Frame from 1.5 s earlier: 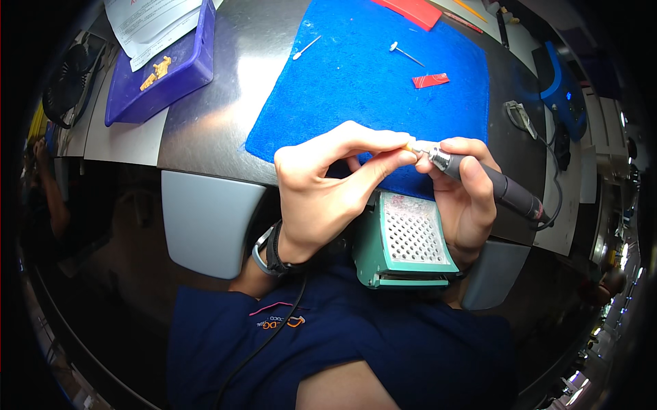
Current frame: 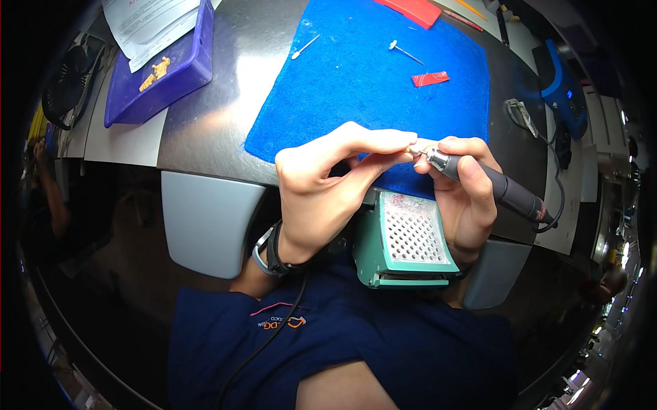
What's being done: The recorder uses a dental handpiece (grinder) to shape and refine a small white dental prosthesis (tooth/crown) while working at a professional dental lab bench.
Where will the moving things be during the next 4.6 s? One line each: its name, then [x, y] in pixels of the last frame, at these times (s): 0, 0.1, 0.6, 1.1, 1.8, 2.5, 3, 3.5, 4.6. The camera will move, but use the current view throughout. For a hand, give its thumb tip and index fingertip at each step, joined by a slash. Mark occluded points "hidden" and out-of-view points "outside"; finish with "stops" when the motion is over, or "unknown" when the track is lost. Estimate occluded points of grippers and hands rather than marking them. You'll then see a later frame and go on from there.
left hand: [393, 156]/[394, 143] [393, 156]/[394, 143] [397, 154]/[395, 141] [401, 147]/[398, 120] [397, 146]/[400, 126] [388, 149]/[391, 134] [390, 150]/[393, 138] stops

